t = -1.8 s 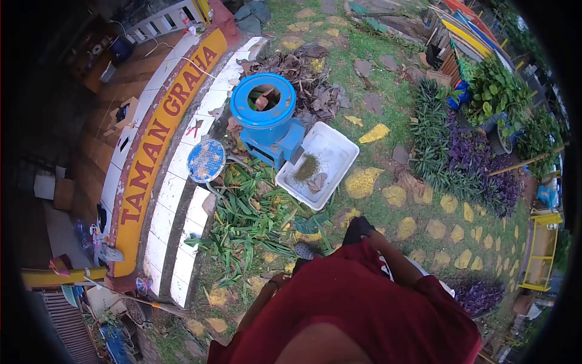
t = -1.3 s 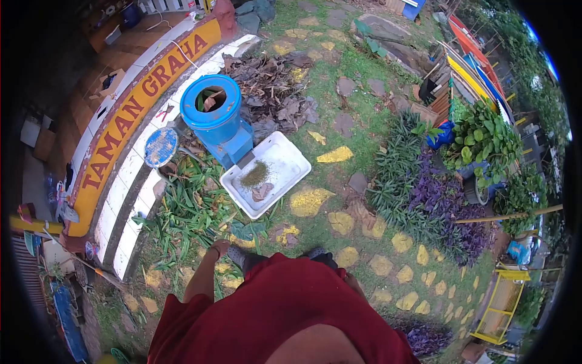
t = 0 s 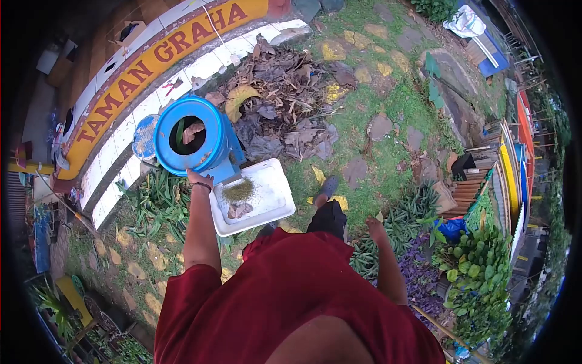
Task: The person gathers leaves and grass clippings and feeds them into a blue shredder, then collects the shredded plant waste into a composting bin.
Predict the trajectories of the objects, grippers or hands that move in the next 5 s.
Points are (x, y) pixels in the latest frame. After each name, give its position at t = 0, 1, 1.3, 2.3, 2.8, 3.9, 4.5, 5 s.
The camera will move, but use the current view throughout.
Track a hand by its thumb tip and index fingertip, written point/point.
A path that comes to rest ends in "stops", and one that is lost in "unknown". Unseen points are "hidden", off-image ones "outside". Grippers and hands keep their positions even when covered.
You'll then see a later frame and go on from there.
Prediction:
long green plant stalks: hidden (317, 116) (317, 116) (321, 86) (177, 114) (197, 146) (180, 146) (180, 140)
left hand: (186, 166)/(197, 172) (184, 170)/(183, 172) (181, 189)/(175, 190) (192, 165)/(203, 163) (242, 220)/(245, 221) (270, 252)/(271, 250) (272, 245)/(275, 244) (277, 251)/(278, 249)
right hand: (365, 221)/(366, 220) (331, 117)/(332, 113) (327, 113)/(324, 108) (350, 95)/(351, 100) (195, 90)/(198, 84) (193, 138)/(193, 134) (182, 135)/(184, 133) (177, 128)/(180, 127)

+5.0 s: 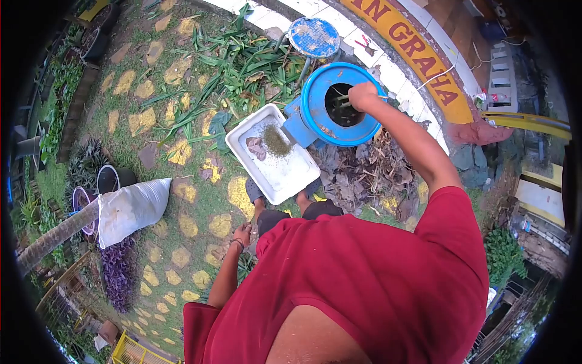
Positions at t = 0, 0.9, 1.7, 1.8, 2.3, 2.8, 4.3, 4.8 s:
long green plant stalks: (344, 101) (378, 115) (391, 140) (393, 137) (378, 145) (415, 181) (375, 105) (339, 75)
left hand: (249, 223)/(249, 222) (245, 223)/(244, 220) (249, 219)/(246, 217) (248, 220)/(245, 217) (248, 216)/(245, 213) (236, 205)/(235, 203) (322, 77)/(309, 81) (315, 78)/(305, 82)
right hand: (359, 101)/(360, 102) (412, 119)/(418, 117) (424, 149)/(429, 148) (429, 149)/(433, 148) (413, 158)/(416, 157) (418, 216)/(413, 222) (386, 123)/(383, 126) (354, 91)/(353, 94)

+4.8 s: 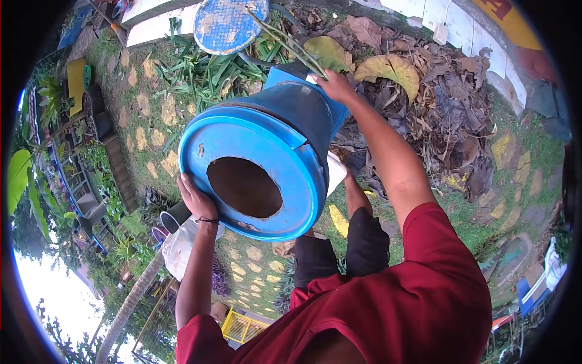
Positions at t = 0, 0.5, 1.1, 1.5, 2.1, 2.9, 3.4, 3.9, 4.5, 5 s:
blue ring-shaped shredder lid: (248, 177) (248, 177) (248, 177) (248, 177) (240, 174) (229, 247) (251, 260) (234, 245) (218, 243) (224, 245)
long green plant stalks: (293, 46) (292, 48) (261, 10) (239, 36) stops
thin pale twig: hidden hidden hidden hidden hidden hidden hidden (259, 152) (401, 258) hidden
left hand: (182, 177)/(189, 172) (183, 177)/(188, 173) (185, 172)/(190, 172) (181, 166)/(183, 164) (169, 180)/(169, 169) (196, 272)/(198, 271) (223, 280)/(225, 284) (213, 270)/(212, 266) (197, 269)/(196, 263) (207, 268)/(207, 270)
right hand: (314, 76)/(322, 74) (316, 77)/(325, 76) (271, 29)/(283, 19) (260, 30)/(267, 24) (244, 191)/(281, 145) (265, 136)/(277, 135) (289, 116)/(303, 114) (253, 148)/(258, 146) (407, 270)/(422, 259) (250, 234)/(254, 205)

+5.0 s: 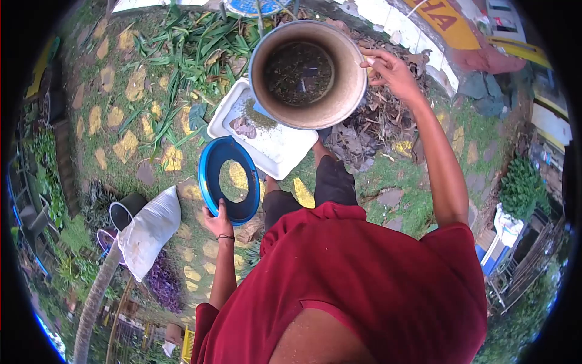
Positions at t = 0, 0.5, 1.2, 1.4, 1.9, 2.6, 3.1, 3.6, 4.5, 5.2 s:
blue ring-shaped shredder lid: (230, 181) (243, 203) (245, 195) (247, 194) (259, 186) (258, 188) (256, 188) (252, 191) (220, 218) (237, 211)
handful of shredded plant waste: hidden hidden hidden hidden hidden hidden hidden hidden (272, 145) (257, 133)
left hand: (220, 199)/(218, 205) (238, 222)/(238, 227) (239, 217)/(234, 217) (242, 212)/(239, 214) (254, 205)/(251, 212) (252, 206)/(250, 211) (251, 204)/(248, 212) (246, 209)/(244, 217) (215, 237)/(213, 243) (231, 230)/(229, 237)
right hand: (370, 63)/(363, 56) (287, 84)/(275, 57) (297, 75)/(292, 56) (284, 81)/(278, 61) (295, 96)/(292, 72) (286, 95)/(290, 83) (289, 93)/(277, 86) (293, 100)/(286, 91) (263, 177)/(264, 142) (302, 81)/(299, 69)

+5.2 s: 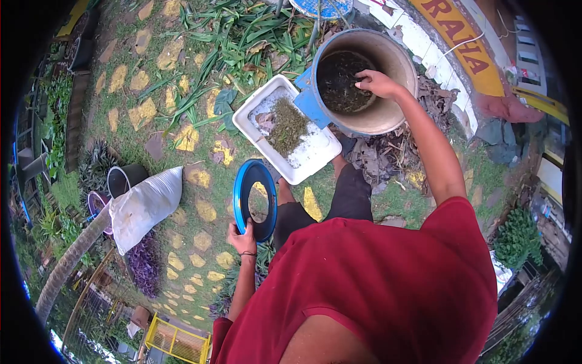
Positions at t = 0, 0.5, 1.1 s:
blue ring-shaped shredder lid: (256, 201) (281, 188) (280, 180)
left hand: (249, 218)/(244, 226) (275, 208)/(271, 216) (277, 201)/(272, 209)
right hand: (360, 85)/(357, 74) (357, 76)/(351, 64) (357, 100)/(358, 83)

